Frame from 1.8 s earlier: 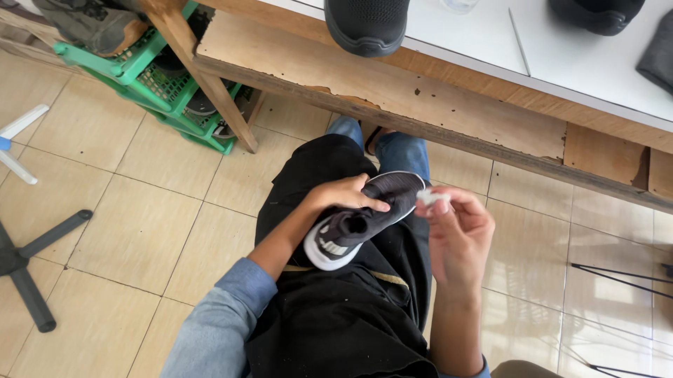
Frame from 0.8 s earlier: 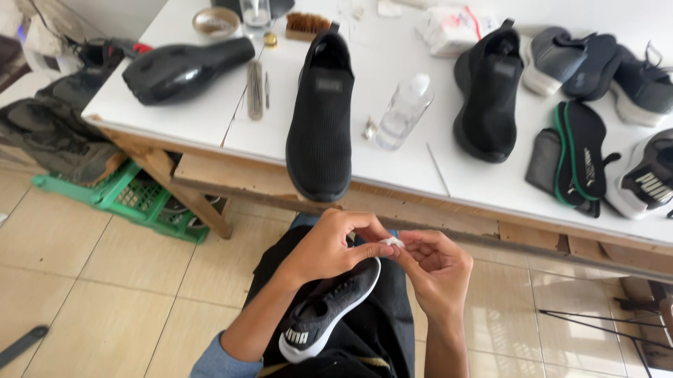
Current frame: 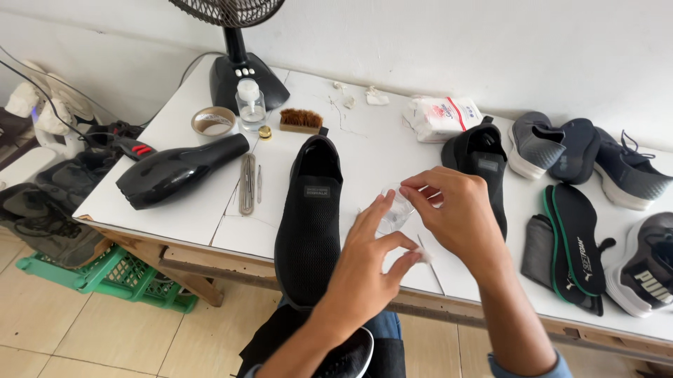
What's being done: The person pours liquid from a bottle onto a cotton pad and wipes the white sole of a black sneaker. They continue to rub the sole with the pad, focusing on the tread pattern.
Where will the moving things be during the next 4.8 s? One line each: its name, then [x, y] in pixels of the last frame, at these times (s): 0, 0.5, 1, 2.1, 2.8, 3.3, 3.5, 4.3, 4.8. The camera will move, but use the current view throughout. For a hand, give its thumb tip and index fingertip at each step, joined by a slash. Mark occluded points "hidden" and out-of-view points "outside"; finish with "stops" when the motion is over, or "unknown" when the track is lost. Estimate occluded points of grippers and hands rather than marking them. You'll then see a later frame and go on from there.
white cotton pad: [423, 255] hidden hidden [374, 210] [367, 218] [374, 215] [377, 214] [385, 202] [397, 206]
tall clear plastic bottle: [395, 212] [388, 217] hidden [414, 214] [445, 220] [440, 215] [436, 214] [412, 196] [417, 189]
left hand: [418, 260]/[414, 257] [412, 237]/[413, 223] [407, 240]/[412, 223] [373, 218]/[373, 204] [376, 221]/[382, 217] [377, 221]/[384, 214] [381, 223]/[380, 211] [387, 209]/[381, 192] [392, 213]/[387, 206]
right hand: [407, 197]/[405, 192] [410, 205]/[401, 200] [407, 206]/[397, 194] [398, 226]/[407, 195] [422, 235]/[381, 215] [415, 231]/[383, 221] [414, 227]/[390, 217] [395, 207]/[426, 172] [412, 215]/[418, 201]

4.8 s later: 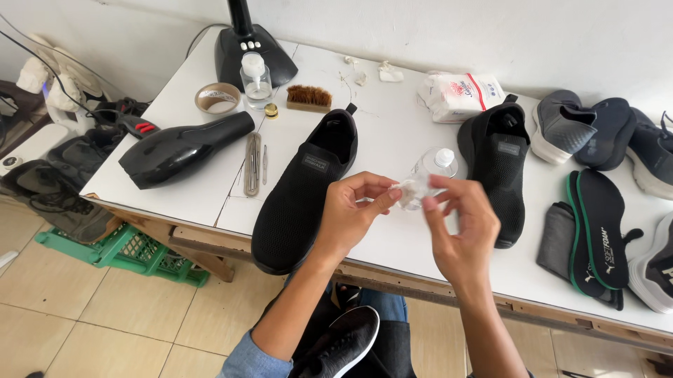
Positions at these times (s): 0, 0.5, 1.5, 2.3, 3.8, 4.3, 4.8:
dark knit Puma sneaker with white sole: [342, 343] [342, 343] [342, 343] [342, 343] [370, 274] [401, 203] [403, 246]
white cotton pad: [409, 192] [413, 197] [414, 206] [425, 215] [485, 246] [458, 272] [558, 374]
left hand: [404, 199]/[398, 192] [409, 216]/[409, 205] [421, 222]/[420, 206] [411, 224]/[413, 215] [350, 294]/[368, 246] [413, 253]/[413, 149] [450, 292]/[534, 296]
right hand: [425, 203]/[433, 188] [422, 203]/[427, 199] [414, 215]/[416, 205] [417, 229]/[428, 222] [479, 252]/[485, 249] [448, 273]/[463, 271] outside

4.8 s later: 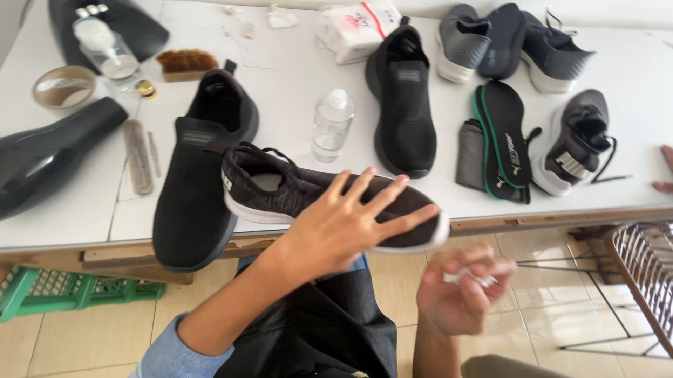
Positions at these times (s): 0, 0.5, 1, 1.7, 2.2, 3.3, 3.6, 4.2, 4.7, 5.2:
dark knit Puma sneaker with white sole: [321, 202] [312, 175] [298, 170] stops
dark knit Puma sneaker with white sole: [573, 142] [573, 142] [618, 115] [635, 134] [567, 181] [343, 205] [346, 201] [338, 200] [335, 197] [331, 201]
white cotton pad: [469, 278] [452, 238] [619, 216] [644, 184] [656, 257] [400, 253] [401, 252] [390, 250] [355, 314] [359, 298]
left hand: [369, 234]/[435, 215] [411, 249]/[421, 199] [626, 202]/[630, 157] [616, 183]/[622, 153] [508, 234]/[535, 203] [270, 308]/[313, 217] [277, 305]/[316, 215] [268, 301]/[321, 214] [306, 218]/[354, 221] [274, 311]/[290, 239]
right hand: [470, 283]/[476, 282] [444, 242]/[449, 238] [620, 212]/[627, 207] [648, 183]/[655, 179] [657, 268]/outside [415, 269]/[409, 258] [420, 276]/[409, 254] [397, 266]/[397, 253] [352, 330]/[361, 306] [351, 313]/[358, 304]

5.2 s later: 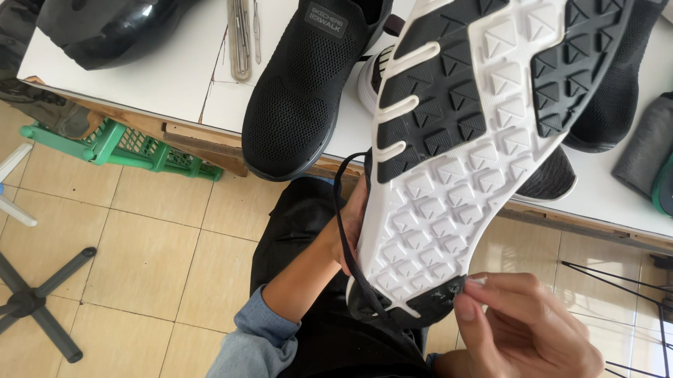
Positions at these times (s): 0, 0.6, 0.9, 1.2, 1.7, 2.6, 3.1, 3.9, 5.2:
dark knit Puma sneaker with white sole: [468, 152] [462, 150] [459, 150] [462, 128] [442, 117] [426, 120] [433, 116] [424, 117] [431, 128]
white cotton pad: [473, 283] [475, 278] [470, 270] [453, 265] [476, 272] [445, 259] [465, 272] [516, 267] [463, 254]
left hand: [355, 253]/[390, 180] [357, 280]/[381, 175] [356, 270]/[398, 165] [387, 157]/[448, 187] [380, 143]/[444, 157] [382, 150]/[435, 160] [384, 146]/[437, 153] [365, 143]/[428, 154] [375, 184]/[418, 154]
right hand: [458, 296]/[469, 289] [457, 289]/[470, 285] [447, 276]/[466, 274] [432, 277]/[444, 275] [462, 268]/[472, 269] [444, 255]/[447, 264] [458, 271]/[456, 276] [512, 277]/[509, 272] [461, 259]/[461, 258]

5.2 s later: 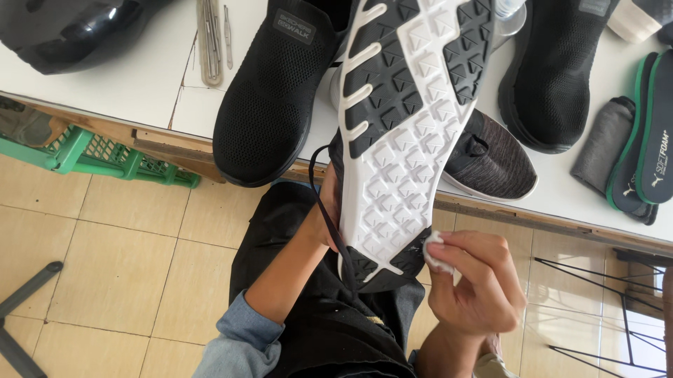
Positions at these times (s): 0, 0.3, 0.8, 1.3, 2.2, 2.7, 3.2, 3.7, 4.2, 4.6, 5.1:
dark knit Puma sneaker with white sole: [484, 158] [484, 158] [484, 158] [484, 158] [484, 158] [484, 158] [484, 158] [484, 158] [484, 158] [484, 158] [403, 162]
dark knit Puma sneaker with white sole: [405, 131] [397, 131] [388, 125] [395, 125] [401, 161] [371, 267] [342, 318] [311, 354] [296, 341] [314, 309] [324, 296]
white cotton pad: [436, 252] [438, 251] [468, 294] [465, 260] [469, 270] [454, 194] [403, 249] [391, 287] [366, 284] [369, 257] [379, 253]
left hand: [353, 186]/[393, 157] [348, 260]/[369, 153] [315, 255]/[356, 147] [318, 254]/[364, 156] [301, 254]/[348, 173] [309, 304]/[357, 264] [311, 285]/[311, 262] [348, 334]/[373, 311] [359, 309]/[358, 300] [365, 262]/[362, 263] [375, 255]/[376, 253]
right hand: [434, 257]/[434, 257] [437, 247]/[437, 249] [452, 294]/[453, 294] [468, 267]/[469, 261] [484, 280]/[480, 276] [471, 201]/[467, 192] [412, 256]/[412, 245] [401, 302]/[406, 284] [368, 286]/[372, 281] [512, 214]/[525, 218] [413, 248]/[458, 200]

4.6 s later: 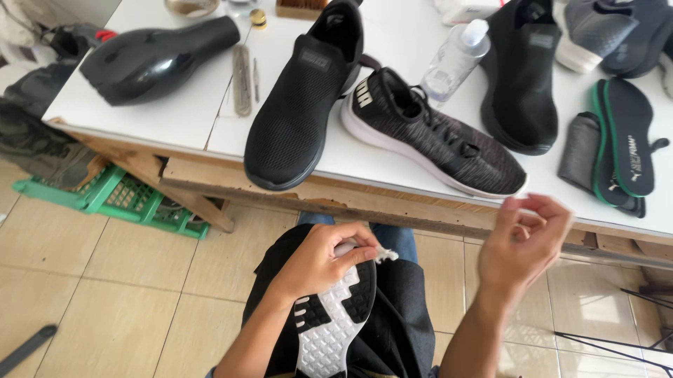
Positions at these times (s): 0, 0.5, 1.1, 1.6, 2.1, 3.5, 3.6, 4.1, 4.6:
dark knit Puma sneaker with white sole: [431, 139] [402, 157] [383, 135] stops
dark knit Puma sneaker with white sole: [334, 310] [343, 299] [343, 299] [332, 322] outside outside outside outside outside
white cotton pad: [384, 254] [393, 253] [393, 251] [390, 275] [397, 344] outside outside outside outside
thin metal pick tool: hidden [450, 154] [449, 146] [436, 229] [416, 353] outside outside outside outside
left hand: [381, 258]/[378, 262] [389, 255]/[390, 254] [388, 259]/[390, 252] [384, 284]/[385, 275] [388, 370]/[388, 348] outside outside outside outside
right hand: [508, 203]/[520, 206] [423, 240]/[458, 196] [455, 165]/[464, 162] [427, 257]/[424, 241] [394, 345]/[401, 339] outside outside outside [408, 367]/outside

